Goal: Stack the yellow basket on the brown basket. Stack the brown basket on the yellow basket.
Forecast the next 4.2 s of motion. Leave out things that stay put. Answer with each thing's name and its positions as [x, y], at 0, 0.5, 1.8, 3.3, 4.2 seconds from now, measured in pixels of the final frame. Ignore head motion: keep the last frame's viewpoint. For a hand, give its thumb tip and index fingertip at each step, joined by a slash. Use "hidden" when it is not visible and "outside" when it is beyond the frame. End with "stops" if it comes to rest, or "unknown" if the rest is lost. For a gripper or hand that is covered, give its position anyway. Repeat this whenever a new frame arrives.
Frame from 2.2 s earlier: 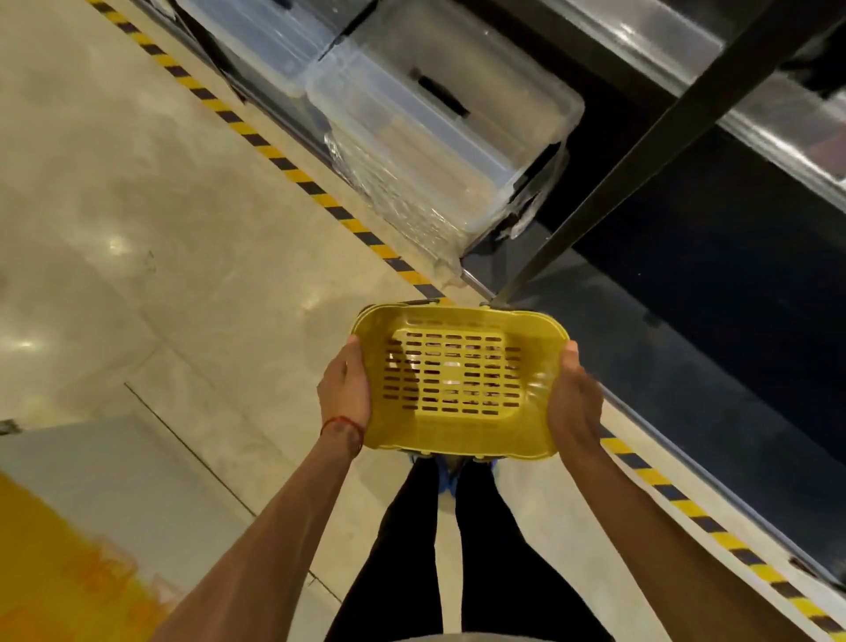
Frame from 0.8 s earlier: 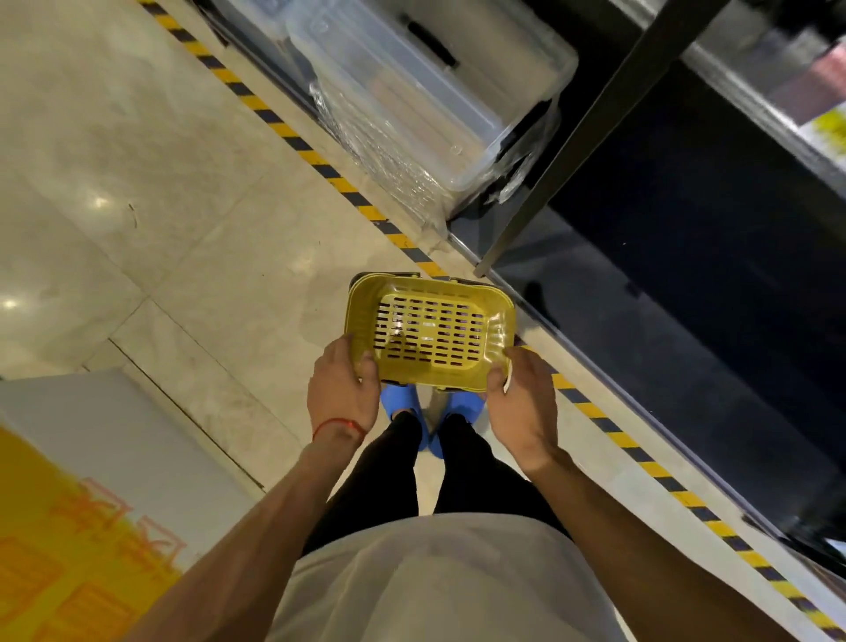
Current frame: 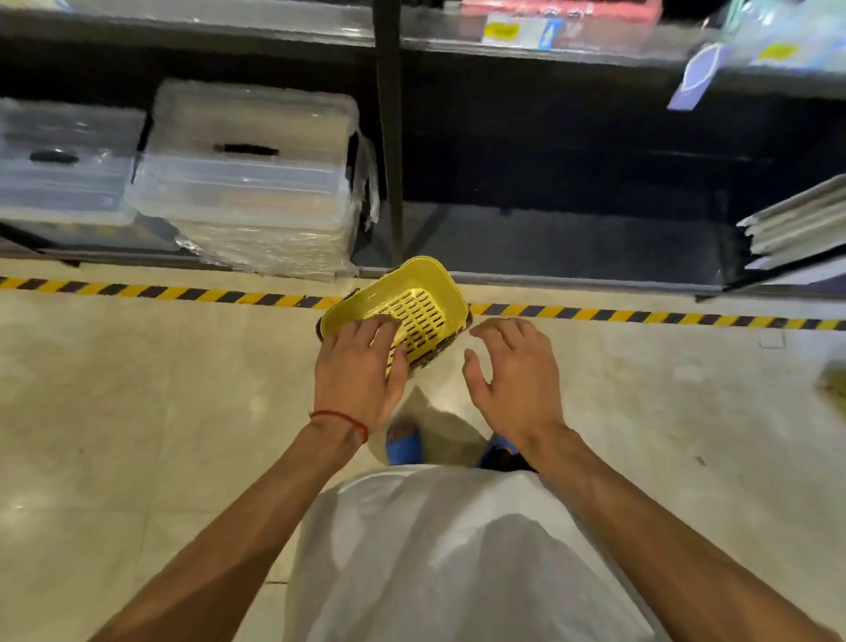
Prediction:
left hand: [399, 348]/[392, 329] [641, 385]/[636, 360] outside outside outside
right hand: [474, 352]/[477, 336] [755, 445]/[761, 430] outside outside outside

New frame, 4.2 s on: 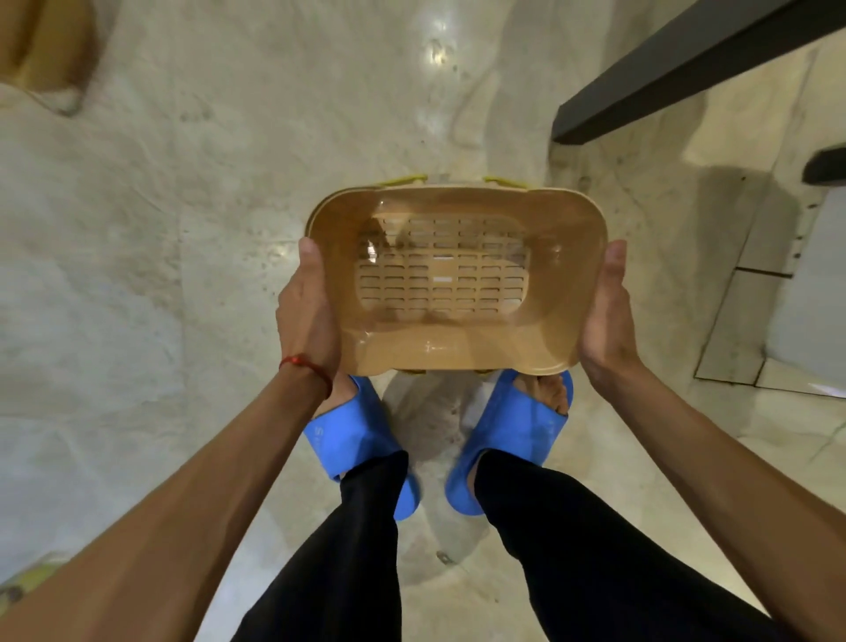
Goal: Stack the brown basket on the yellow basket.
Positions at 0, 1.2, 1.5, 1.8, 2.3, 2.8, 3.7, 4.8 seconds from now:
brown plastic basket: [455, 278] hidden hidden hidden hidden hidden hidden outside

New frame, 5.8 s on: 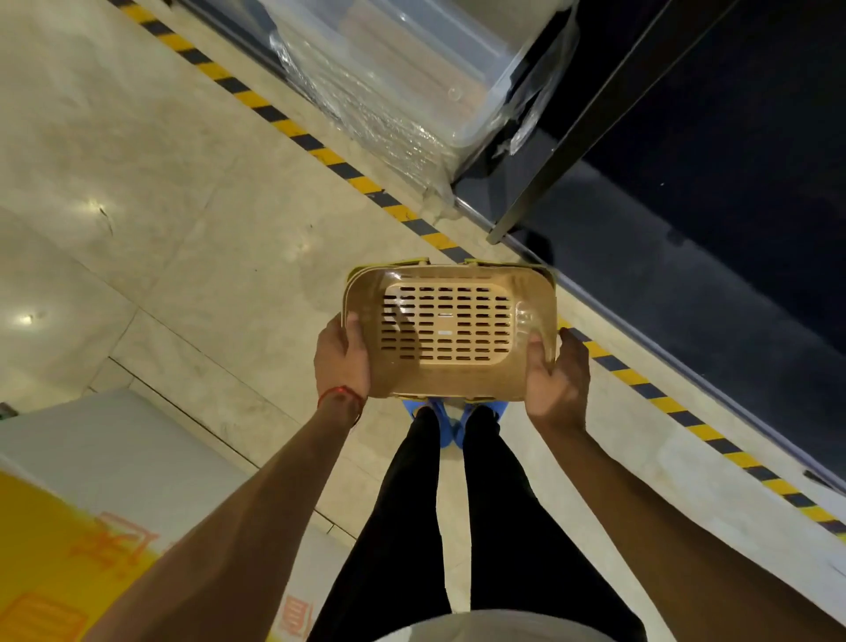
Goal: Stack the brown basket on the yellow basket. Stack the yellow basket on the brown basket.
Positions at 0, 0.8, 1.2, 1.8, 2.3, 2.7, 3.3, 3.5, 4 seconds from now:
left hand: [349, 314]/[350, 314] [541, 505]/[552, 439] outside outside outside outside outside outside outside
right hand: [535, 335]/[554, 329] [682, 637]/[685, 593] outside outside outside outside outside outside outside

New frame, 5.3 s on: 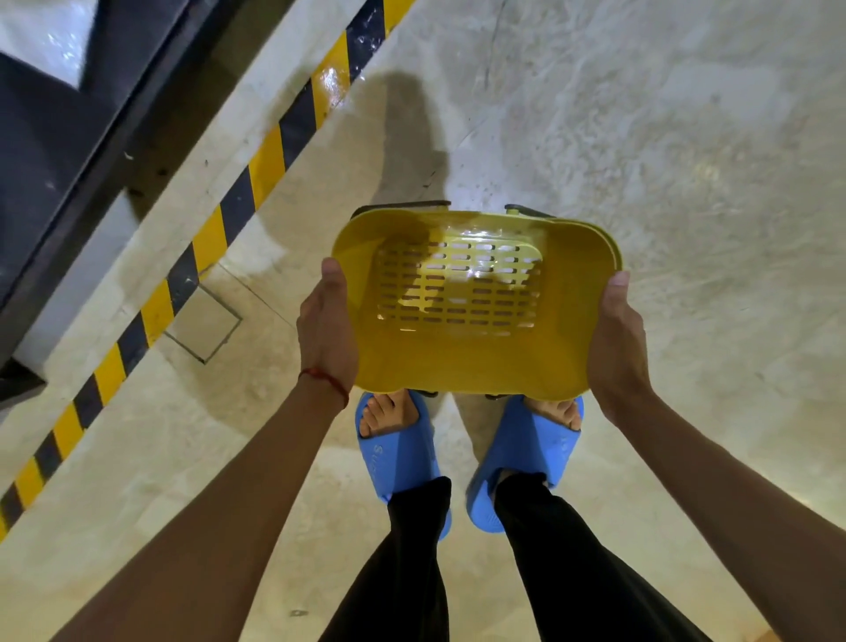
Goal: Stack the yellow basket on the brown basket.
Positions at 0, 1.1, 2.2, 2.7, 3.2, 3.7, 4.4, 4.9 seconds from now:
yellow plastic basket: [473, 300] hidden hidden hidden hidden hidden outside outside

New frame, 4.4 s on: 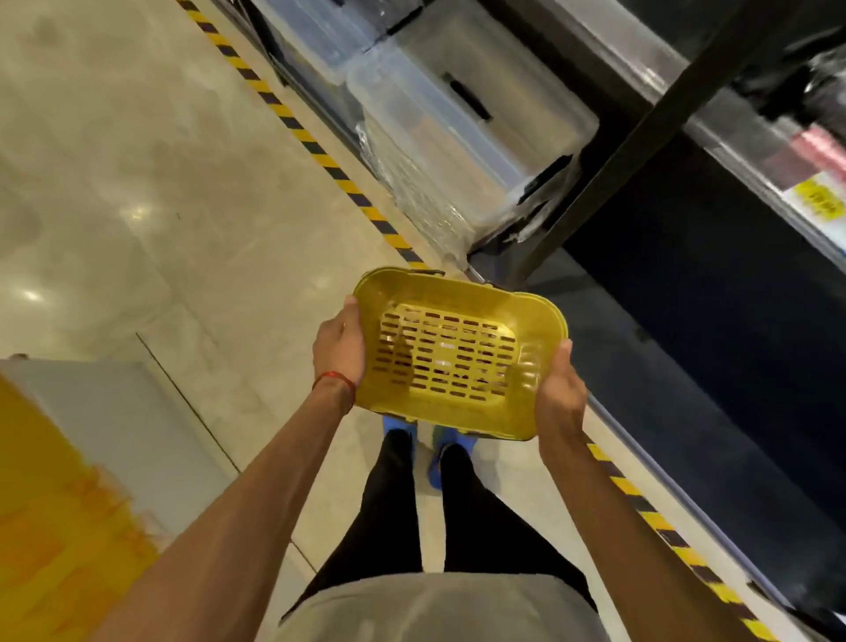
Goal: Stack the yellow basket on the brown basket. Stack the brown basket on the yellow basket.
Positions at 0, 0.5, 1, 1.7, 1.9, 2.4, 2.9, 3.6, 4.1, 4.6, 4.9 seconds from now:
yellow plastic basket: [456, 353] [447, 339] [448, 346] [450, 341] [450, 341] [450, 341] [450, 341] hidden hidden hidden hidden
left hand: [344, 295]/[356, 312] [361, 291]/[374, 307] [366, 304]/[374, 313] [414, 365]/[410, 338] [446, 382]/[452, 354] [594, 529]/[615, 499] outside outside outside outside outside
right hand: [569, 342]/[535, 351] [545, 334]/[517, 342] [533, 345]/[521, 349] [536, 399]/[541, 387] [553, 426]/[563, 409] outside outside outside outside outside outside

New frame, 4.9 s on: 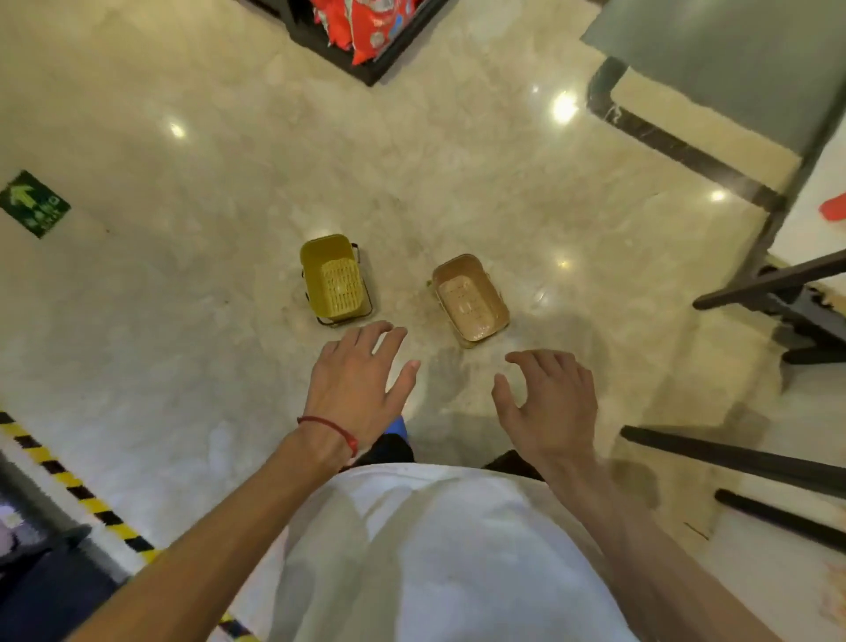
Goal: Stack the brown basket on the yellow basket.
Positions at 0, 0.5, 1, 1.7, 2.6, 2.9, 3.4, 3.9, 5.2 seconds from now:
brown plastic basket: [469, 299] [469, 299] [469, 299] [469, 299] [466, 308] [467, 307] [461, 311] [479, 336] outside
left hand: [408, 359]/[396, 333] [459, 243]/[457, 237] [489, 187]/[491, 186] [457, 255]/[457, 254] [462, 254]/[460, 266] [468, 253]/[460, 271] [466, 247]/[459, 265] [522, 250]/[502, 274] outside
right hand: [506, 378]/[513, 362] [540, 297]/[547, 298] [542, 253]/[551, 259] [499, 314]/[498, 319] [505, 328]/[497, 330] [507, 323]/[503, 333] [509, 341]/[487, 338] [528, 409]/[496, 390] outside

